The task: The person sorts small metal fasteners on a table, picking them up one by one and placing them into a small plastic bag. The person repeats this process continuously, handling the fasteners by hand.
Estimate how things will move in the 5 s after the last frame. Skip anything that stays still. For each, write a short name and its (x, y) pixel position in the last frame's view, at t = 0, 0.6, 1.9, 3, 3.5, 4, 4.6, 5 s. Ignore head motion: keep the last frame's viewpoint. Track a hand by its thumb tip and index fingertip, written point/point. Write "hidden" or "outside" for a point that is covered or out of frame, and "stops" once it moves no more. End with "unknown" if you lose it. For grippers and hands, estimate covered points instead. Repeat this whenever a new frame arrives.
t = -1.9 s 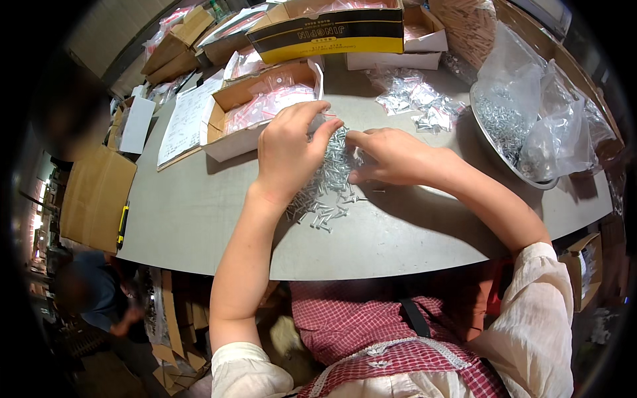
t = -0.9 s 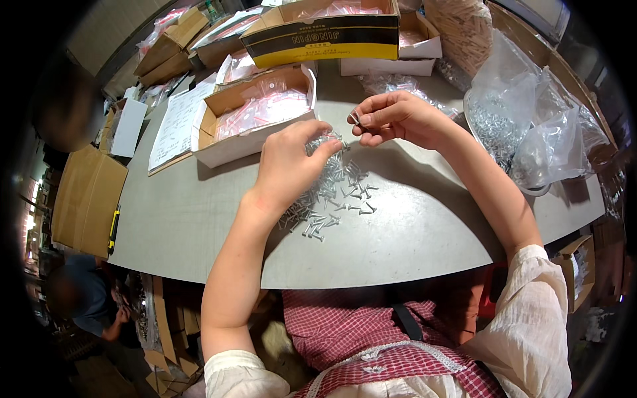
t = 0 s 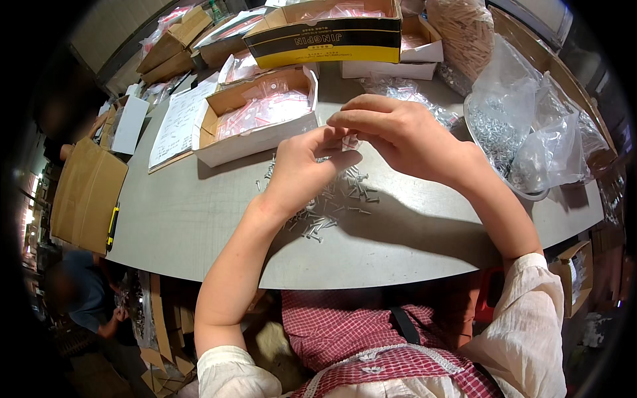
small clear zip bag: (349, 142) (353, 142) (371, 88) hidden hidden hidden hidden hidden
small clear zip bag: hidden hidden (300, 102) (352, 132) (347, 130) stops
left hand: (349, 158)/(351, 140) (356, 157)/(357, 137) (300, 97)/(292, 103) (346, 118)/(346, 115) (353, 141)/(347, 147) (339, 135)/(336, 138) (335, 126)/(331, 126) (351, 140)/(350, 150)
right hand: (368, 133)/(339, 120) (367, 130)/(345, 119) (376, 99)/(397, 97) (361, 129)/(365, 129) (353, 152)/(373, 150) (349, 142)/(357, 143) (351, 150)/(372, 148) (348, 156)/(371, 156)

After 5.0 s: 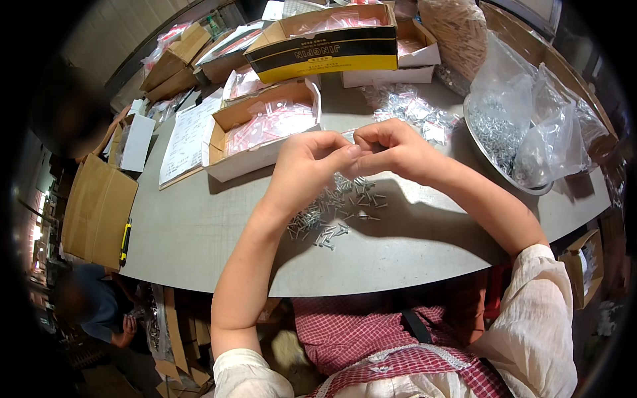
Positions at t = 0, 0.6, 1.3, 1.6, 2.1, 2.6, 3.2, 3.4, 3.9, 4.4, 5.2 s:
small clear zip bag: (350, 140) (354, 140) (324, 130) (330, 135) (336, 139) (362, 156) (359, 146) (352, 143) (353, 155) hidden hidden
pinch of silver screws: hidden hidden hidden (353, 172) (368, 146) (364, 147) hidden hidden hidden hidden hidden
left hand: (356, 150)/(355, 159) (350, 155)/(343, 154) (334, 138)/(328, 116) (337, 142)/(331, 123) (339, 151)/(334, 134) (364, 174)/(365, 159) (357, 151)/(360, 144) (346, 137)/(350, 139) (350, 142)/(347, 150) (260, 124)/(242, 130) (316, 115)/(321, 119)
right hand: (354, 166)/(376, 164) (363, 150)/(374, 145) (357, 192)/(356, 160) (357, 185)/(354, 173) (370, 144)/(360, 142) (378, 144)/(355, 136) (372, 140)/(365, 134) (365, 142)/(365, 131) (355, 146)/(361, 154) (375, 70)/(378, 94) (350, 120)/(347, 118)

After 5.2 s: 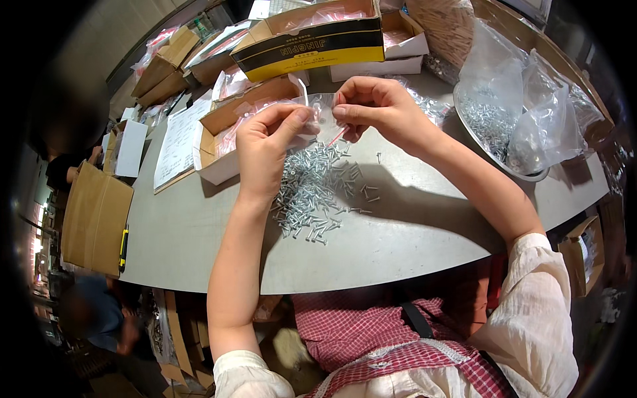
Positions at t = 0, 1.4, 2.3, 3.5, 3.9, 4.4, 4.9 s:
small clear zip bag: (322, 119) (338, 160) (341, 155) (333, 132) (335, 136) (326, 139) (343, 146)
pinch of silver screws: hidden hidden hidden hidden (382, 158) (382, 150) (344, 139)
left hand: (302, 110)/(307, 114) (342, 148)/(344, 157) (341, 151)/(343, 156) (336, 144)/(329, 121) (343, 147)/(331, 124) (337, 145)/(325, 128) (350, 156)/(343, 131)
right hand: (335, 112)/(333, 111) (340, 159)/(366, 158) (344, 156)/(353, 163) (351, 131)/(351, 110) (360, 125)/(364, 106) (391, 155)/(390, 147) (360, 139)/(353, 130)

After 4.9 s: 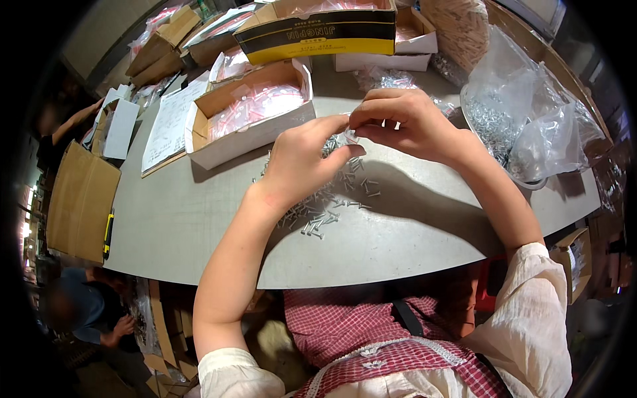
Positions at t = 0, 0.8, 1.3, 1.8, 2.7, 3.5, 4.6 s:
small clear zip bag: (347, 137) (340, 131) (345, 137) (351, 140) (357, 125) (343, 161) hidden
left hand: (353, 149)/(348, 122) (350, 145)/(340, 121) (353, 150)/(349, 126) (349, 133)/(349, 110) (328, 127)/(335, 116) (340, 135)/(339, 144) (243, 90)/(245, 92)
right hand: (366, 132)/(360, 121) (372, 126)/(373, 116) (370, 136)/(357, 135) (363, 142)/(362, 127) (379, 117)/(375, 112) (344, 140)/(352, 147) (351, 97)/(347, 99)

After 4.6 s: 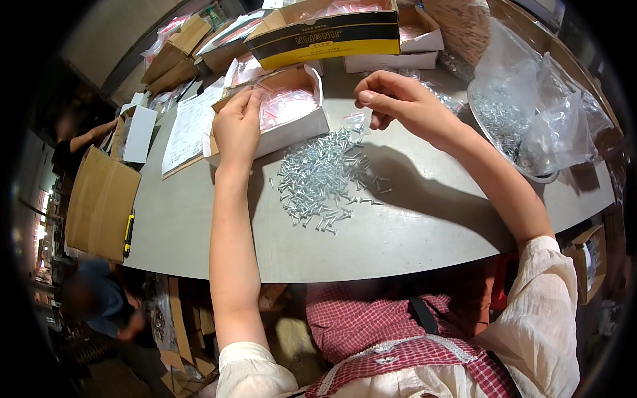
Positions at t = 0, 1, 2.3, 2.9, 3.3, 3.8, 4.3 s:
small clear zip bag: (265, 98) (358, 128) (364, 121) (356, 133) (358, 138) (344, 133) (306, 110)
left hand: (261, 93)/(264, 96) (347, 122)/(341, 126) (367, 130)/(358, 113) (355, 144)/(351, 123) (355, 147)/(359, 134) (345, 142)/(344, 118) (322, 116)/(310, 99)
right hand: (362, 98)/(359, 99) (363, 140)/(388, 137) (375, 125)/(388, 122) (375, 138)/(366, 129) (365, 143)/(367, 139) (373, 138)/(354, 129) (364, 190)/(367, 162)

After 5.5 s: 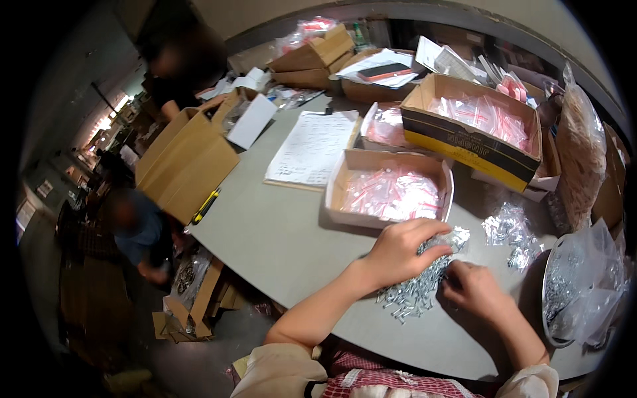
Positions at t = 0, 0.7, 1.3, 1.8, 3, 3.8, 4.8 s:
small clear zip bag: (442, 240) (429, 227) (369, 264) (413, 250) (453, 301) (475, 300) (464, 313)
left hand: (444, 250)/(445, 227) (431, 237)/(425, 214) (363, 279)/(365, 257) (403, 271)/(406, 233) (457, 312)/(458, 289) (462, 306)/(466, 288) (461, 309)/(455, 307)
right hand: (444, 289)/(453, 277) (466, 267)/(466, 266) (365, 267)/(362, 254) (431, 264)/(413, 239) (471, 308)/(469, 295) (491, 303)/(494, 296) (465, 320)/(472, 318)

